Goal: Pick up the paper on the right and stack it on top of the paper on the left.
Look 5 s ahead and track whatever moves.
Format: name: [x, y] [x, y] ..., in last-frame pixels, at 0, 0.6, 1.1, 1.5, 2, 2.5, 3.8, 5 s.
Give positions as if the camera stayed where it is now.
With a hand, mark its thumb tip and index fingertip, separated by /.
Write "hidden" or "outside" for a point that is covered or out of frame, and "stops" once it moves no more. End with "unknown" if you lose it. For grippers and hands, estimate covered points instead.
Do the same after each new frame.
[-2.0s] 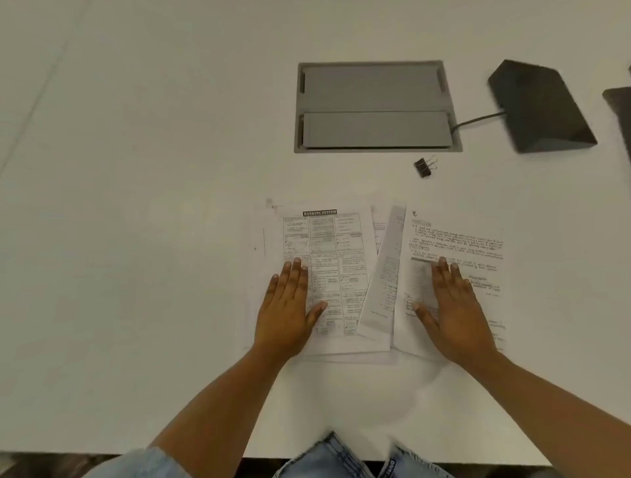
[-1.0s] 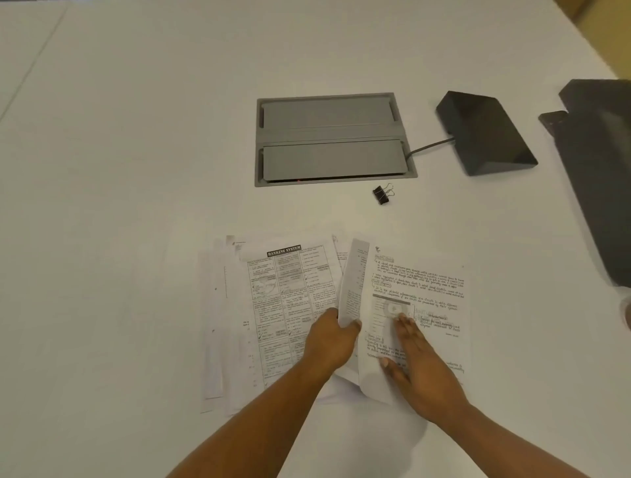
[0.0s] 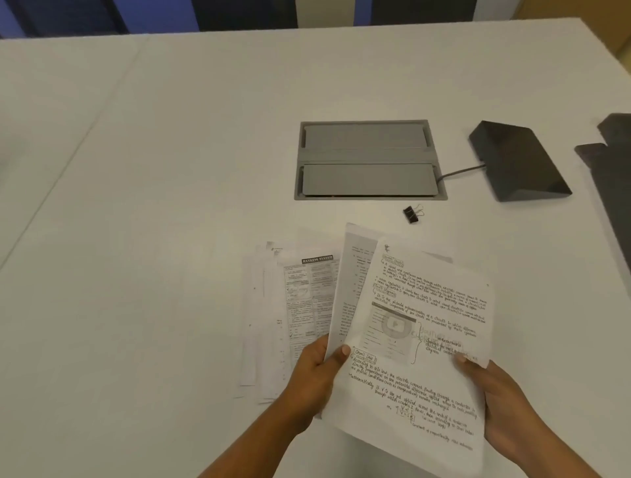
handwritten notes sheets with diagram: [414, 345] [401, 342] [421, 339] [429, 342] [397, 334] [407, 337] [426, 341] [450, 327]
printed question sheets: hidden hidden hidden hidden [292, 311] [292, 311] [310, 314] [287, 281]
left hand: [349, 343]/[356, 338] [327, 346]/[334, 338] [321, 361]/[281, 353] [304, 352]/[306, 352] [327, 359]/[340, 362] [296, 333]/[271, 327] [303, 341]/[290, 332] [242, 305]/[260, 308]
right hand: [454, 358]/[439, 342] [426, 354]/[425, 342] [441, 358]/[440, 337] [448, 361]/[448, 337] [434, 343]/[431, 322] [441, 344]/[437, 328] [453, 351]/[450, 332] [473, 339]/[471, 322]

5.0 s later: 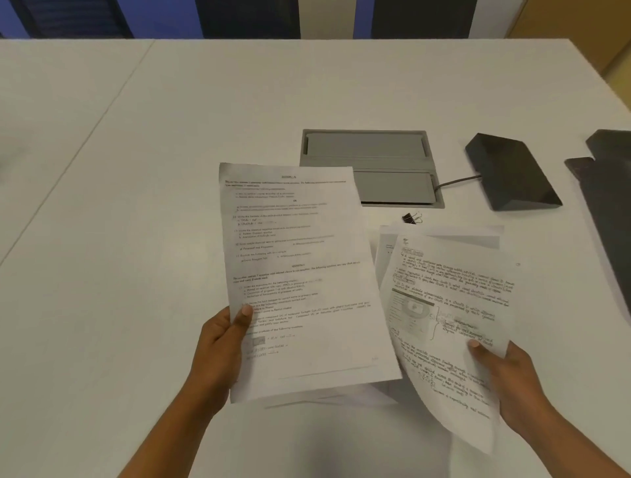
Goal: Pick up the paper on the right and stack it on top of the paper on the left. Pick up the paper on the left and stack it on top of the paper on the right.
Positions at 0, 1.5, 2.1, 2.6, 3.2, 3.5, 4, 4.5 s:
printed question sheets: [301, 281] [382, 278] [383, 295] [407, 319] [429, 332] [432, 332] [432, 330] [431, 335]
sheets with hand-drawn table: hidden hidden [298, 319] [298, 319] [298, 319] [302, 317] [295, 325] [295, 345]
left hand: [250, 306]/[267, 308] [346, 287]/[331, 260] [345, 295]/[341, 279] [311, 298]/[298, 296] [309, 361]/[268, 336] [282, 331]/[274, 332] [274, 325]/[270, 353] [274, 351]/[270, 343]
right hand: [471, 341]/[469, 325] [416, 289]/[423, 269] [401, 315]/[407, 295] [443, 329]/[437, 319] [460, 359]/[452, 346] [459, 352]/[457, 347] [462, 356]/[457, 345] [460, 358]/[456, 347]

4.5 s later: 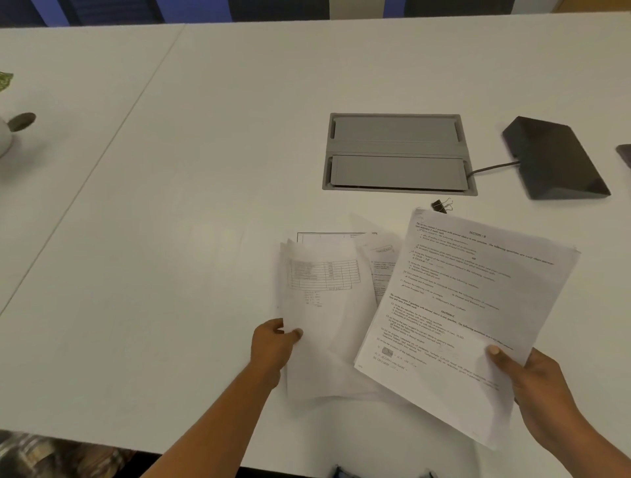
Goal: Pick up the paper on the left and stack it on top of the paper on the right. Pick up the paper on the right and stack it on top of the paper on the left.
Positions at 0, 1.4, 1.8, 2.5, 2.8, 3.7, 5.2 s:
printed question sheets: [461, 320] [447, 316] [480, 273] hidden hidden hidden hidden
sheets with hand-drawn table: [330, 315] [276, 256] [396, 275] [416, 250] [410, 269] [452, 304] [373, 291]
left hand: [299, 330]/[295, 323] [226, 274]/[231, 267] [332, 295]/[332, 281] [363, 294]/[350, 265] [371, 284]/[360, 259] [381, 309]/[387, 298] [279, 309]/[284, 304]
right hand: [490, 347]/[485, 335] [474, 337]/[469, 327] [439, 328]/[437, 323] [440, 301]/[437, 287] [423, 296]/[435, 266] [453, 319]/[453, 319] [409, 338]/[447, 328]

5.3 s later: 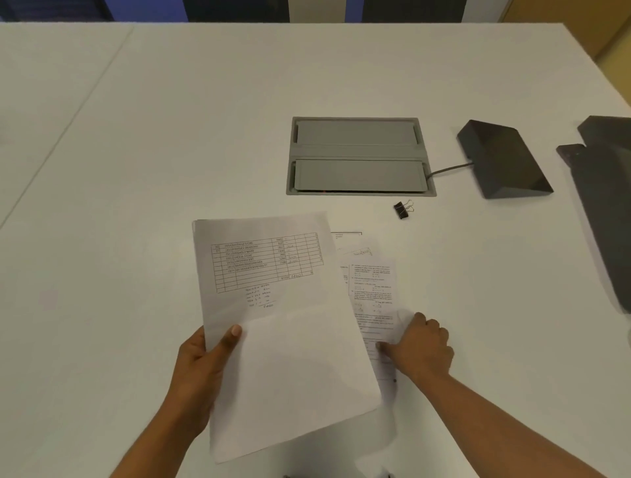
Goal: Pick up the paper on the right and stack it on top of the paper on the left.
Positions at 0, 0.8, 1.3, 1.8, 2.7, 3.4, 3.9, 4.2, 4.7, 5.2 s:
sheets with hand-drawn table: [281, 327] [265, 329] [245, 333] [264, 334] hidden hidden hidden hidden hidden hidden
two-column printed exam sheets: [373, 310] [368, 323] [419, 293] [374, 307] [351, 297] [338, 297] [257, 298] [224, 305] [196, 310] [191, 314]
sheets with eye illustration: hidden hidden [346, 310] [346, 310] [346, 310] [346, 310] [346, 310] [346, 310] [336, 304] [327, 302]
left hand: [243, 324]/[243, 319] [225, 328]/[230, 325] [207, 333]/[210, 326] [259, 323]/[263, 316] [312, 291]/[307, 272] [297, 293]/[296, 279] [228, 319]/[231, 310] [199, 323]/[201, 312] [173, 333]/[174, 320] [167, 339]/[168, 327]
right hand: [376, 344]/[413, 327] [399, 330]/[406, 335] [460, 318]/[455, 313] [426, 323]/[412, 318] [379, 290]/[381, 272] [378, 307]/[367, 303] [378, 323]/[399, 308] [357, 345]/[396, 322] [375, 320]/[377, 316] [361, 318]/[371, 320]

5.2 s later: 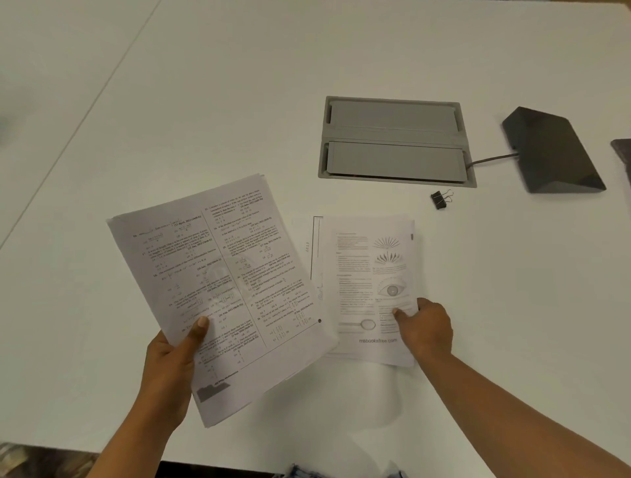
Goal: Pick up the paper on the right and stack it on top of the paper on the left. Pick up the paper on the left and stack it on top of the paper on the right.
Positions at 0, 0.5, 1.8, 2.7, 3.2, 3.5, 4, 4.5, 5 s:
two-column printed exam sheets: [227, 294] [229, 304] [279, 298] hidden hidden hidden hidden hidden hidden
sheets with eye illustration: [370, 291] [361, 289] [479, 257] [411, 242] [426, 275] [436, 273] [435, 280] [417, 272] [420, 315]
left hand: [206, 317]/[205, 305] [205, 320]/[205, 309] [258, 303]/[260, 297] [345, 272]/[345, 256] [380, 266]/[370, 247] [368, 252]/[373, 238] [349, 242]/[368, 230] [358, 276]/[361, 265] [338, 282]/[309, 273]
right hand: [394, 309]/[404, 312] [392, 317]/[397, 312] [494, 306]/[479, 304] [420, 288]/[423, 265] [438, 276]/[447, 247] [450, 275]/[454, 246] [446, 274]/[446, 249] [421, 296]/[426, 273] [454, 325]/[445, 320]

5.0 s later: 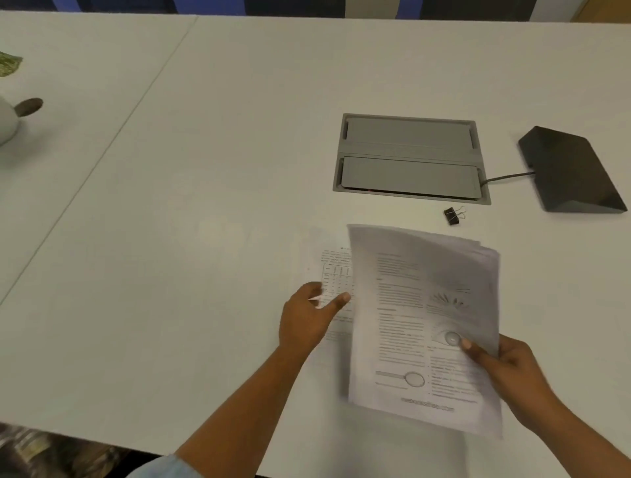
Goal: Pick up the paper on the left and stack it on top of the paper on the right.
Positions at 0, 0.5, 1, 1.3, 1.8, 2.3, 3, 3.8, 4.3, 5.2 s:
sheets with eye illustration: [426, 327] [463, 330] [473, 331] [468, 328] [468, 329] [481, 326] [486, 310] hidden hidden hidden
printed sheets with grid table and text: [335, 291] [335, 291] [350, 295] [350, 298] [350, 298] [351, 293] [395, 267] [421, 298] [452, 250] [455, 284]
left hand: [348, 293]/[321, 283] [334, 326]/[289, 315] [331, 328]/[304, 311] [337, 328]/[296, 315] [338, 329]/[301, 311] [311, 302]/[300, 303] [319, 297]/[330, 292] [370, 295]/[368, 278] [400, 278]/[378, 241] [407, 242]/[410, 242]
right hand: [463, 341]/[454, 336] [492, 352]/[485, 342] [500, 356]/[497, 342] [495, 353]/[492, 342] [495, 352]/[493, 340] [509, 352]/[503, 341] [457, 333]/[456, 326] [466, 302]/[450, 307] [455, 280]/[462, 255] [492, 278]/[519, 231]

